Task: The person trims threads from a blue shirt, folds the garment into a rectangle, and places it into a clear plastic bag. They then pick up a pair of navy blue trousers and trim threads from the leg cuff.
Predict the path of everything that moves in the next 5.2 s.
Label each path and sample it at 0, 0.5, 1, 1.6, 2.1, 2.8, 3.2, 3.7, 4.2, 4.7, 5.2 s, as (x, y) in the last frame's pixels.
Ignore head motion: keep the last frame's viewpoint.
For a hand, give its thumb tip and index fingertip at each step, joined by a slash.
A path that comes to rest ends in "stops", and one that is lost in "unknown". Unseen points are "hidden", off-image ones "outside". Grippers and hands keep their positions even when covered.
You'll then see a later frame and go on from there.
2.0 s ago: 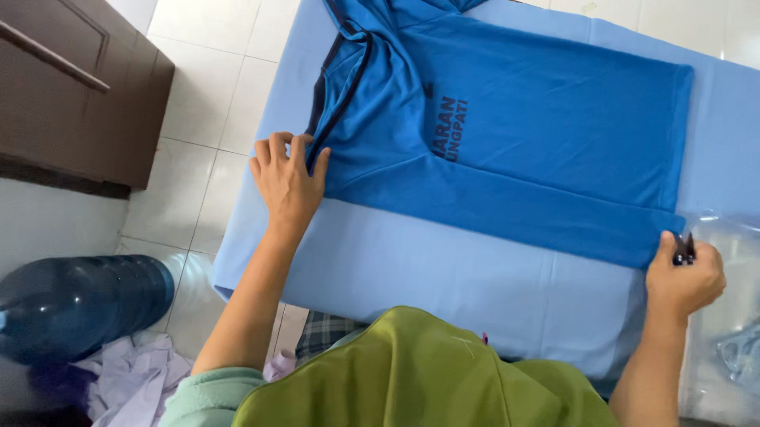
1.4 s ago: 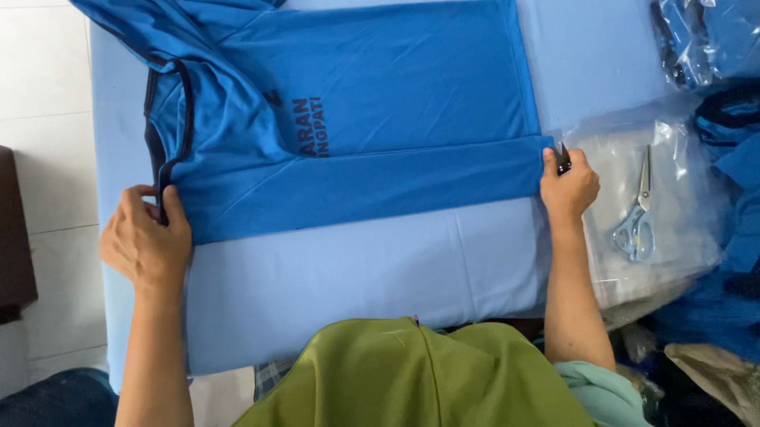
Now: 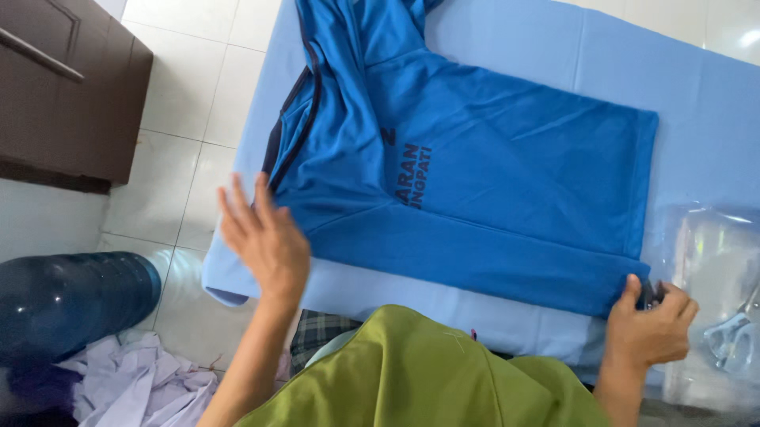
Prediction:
blue long-sleeved shirt: (457, 172) (462, 167) (467, 165) (467, 165) (451, 157) (451, 171) (458, 169) stops
dark blue thread snips: (651, 295) (640, 281) (714, 284) (705, 293) stops
left hand: (281, 213)/(262, 183) (244, 205)/(225, 181) (296, 162)/(265, 131) (279, 213)/(228, 182) (275, 217)/(237, 187) (274, 217)/(294, 191) (282, 215)/(295, 213) (279, 216)/(295, 209) (289, 224)/(311, 215) (349, 237)/(354, 234) (434, 239)/(435, 191)
right hand: (636, 277)/(665, 294) (628, 278)/(638, 271) (707, 281)/(723, 285) (552, 90)/(559, 78) (391, 3)/outside (612, 259)/(615, 268) (653, 270)/(649, 272) (583, 275)/(600, 311) (603, 296)/(605, 286) (598, 287)/(603, 291) (593, 279)/(627, 240)

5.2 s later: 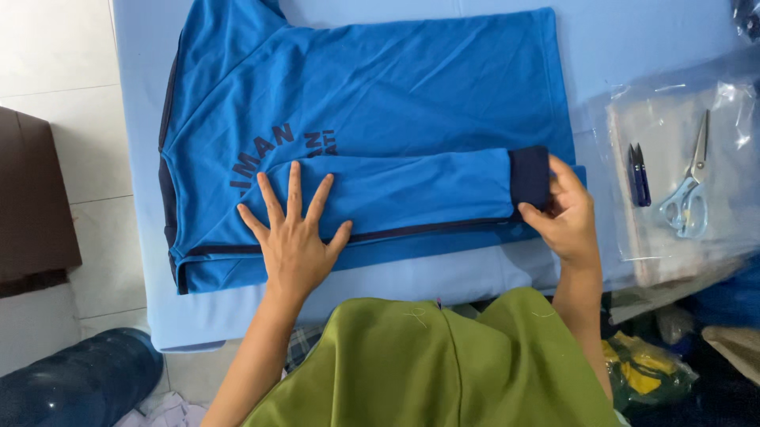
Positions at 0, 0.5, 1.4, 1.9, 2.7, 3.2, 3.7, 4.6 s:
blue long-sleeved shirt: (368, 142) (373, 152) (380, 150) (374, 148) (373, 145) (364, 141) (365, 144) (370, 159)
left hand: (349, 231)/(331, 183) (374, 236)/(334, 182) (241, 224)/(208, 195) (259, 204)/(242, 209) (203, 229)/(189, 229) (178, 253)/(167, 264) (273, 227)/(227, 196) (193, 77)/(181, 75)
right hand: (518, 209)/(537, 160) (520, 190)/(540, 168) (477, 199)/(492, 156) (494, 190)/(520, 179) (531, 175)/(553, 171) (562, 162)/(578, 164) (503, 190)/(531, 151) (521, 34)/(534, 27)

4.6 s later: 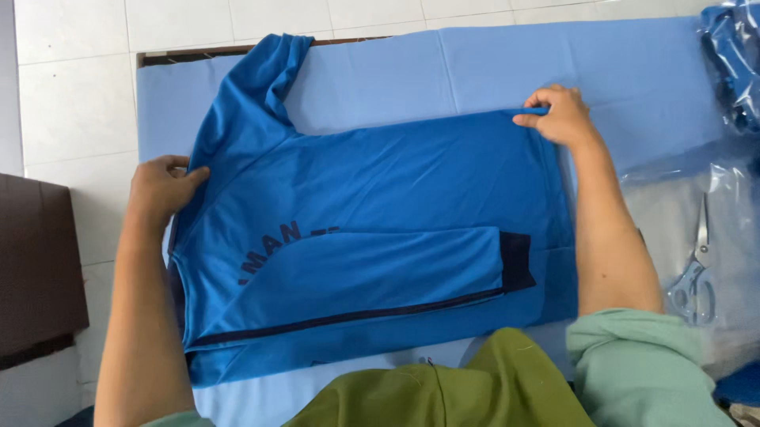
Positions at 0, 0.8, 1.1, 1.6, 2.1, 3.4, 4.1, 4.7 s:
blue long-sleeved shirt: (374, 237) (363, 279) (349, 280) (319, 294) (364, 293) (368, 286) (385, 276) (388, 269)
left hand: (207, 179)/(195, 175) (161, 301)/(175, 285) (126, 312)/(131, 302) (130, 317)/(138, 301) (224, 320)/(178, 287) (222, 363)/(238, 366) (182, 244)/(175, 266) (174, 238)/(169, 244)
right hand: (515, 126)/(527, 119) (589, 222)/(556, 217) (293, 157)/(299, 123) (205, 208)/(198, 195) (483, 271)/(480, 249) (565, 247)/(537, 245) (553, 176)/(559, 173) (557, 176)/(557, 176)

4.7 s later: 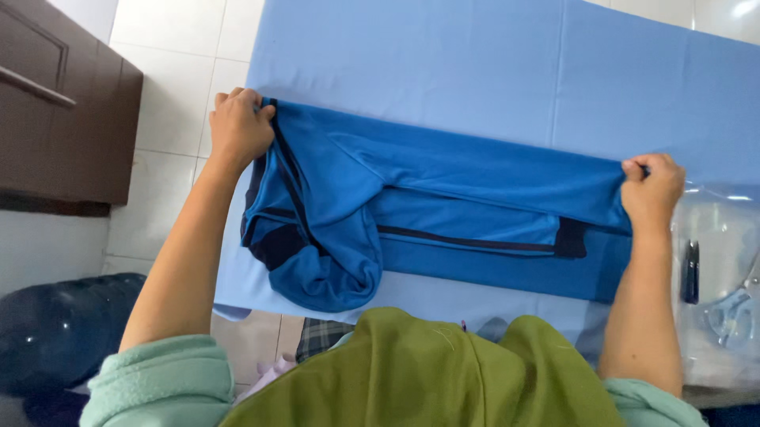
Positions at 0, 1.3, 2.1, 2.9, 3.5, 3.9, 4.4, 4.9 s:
left hand: (268, 116)/(261, 120) (264, 127)/(275, 121) (268, 142)/(288, 150) (277, 141)/(286, 149) (287, 147)/(286, 149) (287, 149)/(285, 150) (287, 157)/(284, 151) (291, 155)/(286, 150)
right hand: (631, 169)/(631, 170) (581, 194)/(609, 167) (320, 290)/(330, 227) (615, 243)/(609, 244) (574, 261)/(589, 253) (566, 236)/(573, 246) (577, 234)/(585, 246) (550, 219)/(556, 220)

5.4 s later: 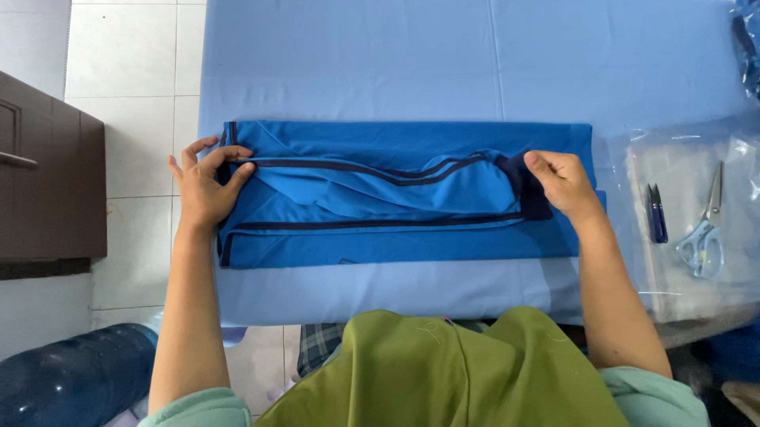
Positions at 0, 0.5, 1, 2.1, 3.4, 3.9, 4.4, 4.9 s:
blue long-sleeved shirt: (406, 192) (407, 194) (411, 193) (418, 194) (374, 194) stops
left hand: (255, 169)/(248, 162) (255, 176)/(248, 166) (246, 171)/(250, 162) (413, 207)/(399, 161) (542, 244)/(524, 199) (527, 160)/(494, 119) (496, 157)/(504, 125) (475, 157)/(492, 126)
right hand: (534, 161)/(533, 188) (609, 214)/(620, 225) (612, 314)/(617, 250) (468, 181)/(482, 144) (502, 196)/(515, 168) (513, 238)/(525, 175) (504, 170)/(515, 133) (522, 252)/(530, 231)

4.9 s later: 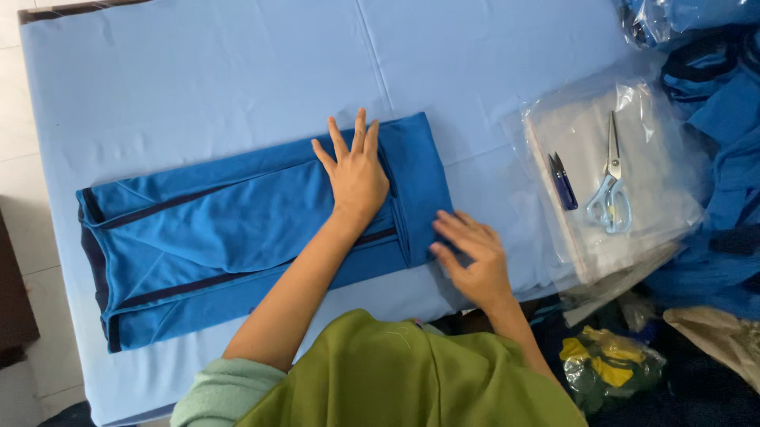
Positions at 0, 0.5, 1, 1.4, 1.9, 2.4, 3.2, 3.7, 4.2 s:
blue long-sleeved shirt: (271, 225) (264, 232) (239, 236) (172, 243) (191, 235) (185, 244) (147, 258) (220, 255) (356, 276)
left hand: (368, 164)/(375, 129) (435, 208)/(381, 164) (336, 187)/(328, 146) (96, 260)/(103, 224) (100, 272)/(109, 259) (114, 199)/(89, 196) (59, 223)/(71, 186) (69, 270)/(98, 224) outside/(23, 309)
right hand: (431, 254)/(433, 232) (398, 271)/(411, 266) (271, 291)/(262, 265) (235, 347)/(209, 320) (186, 382)/(150, 367) (183, 341)/(109, 325) (189, 383)/(139, 329) (252, 320)/(255, 272) (398, 221)/(394, 188)

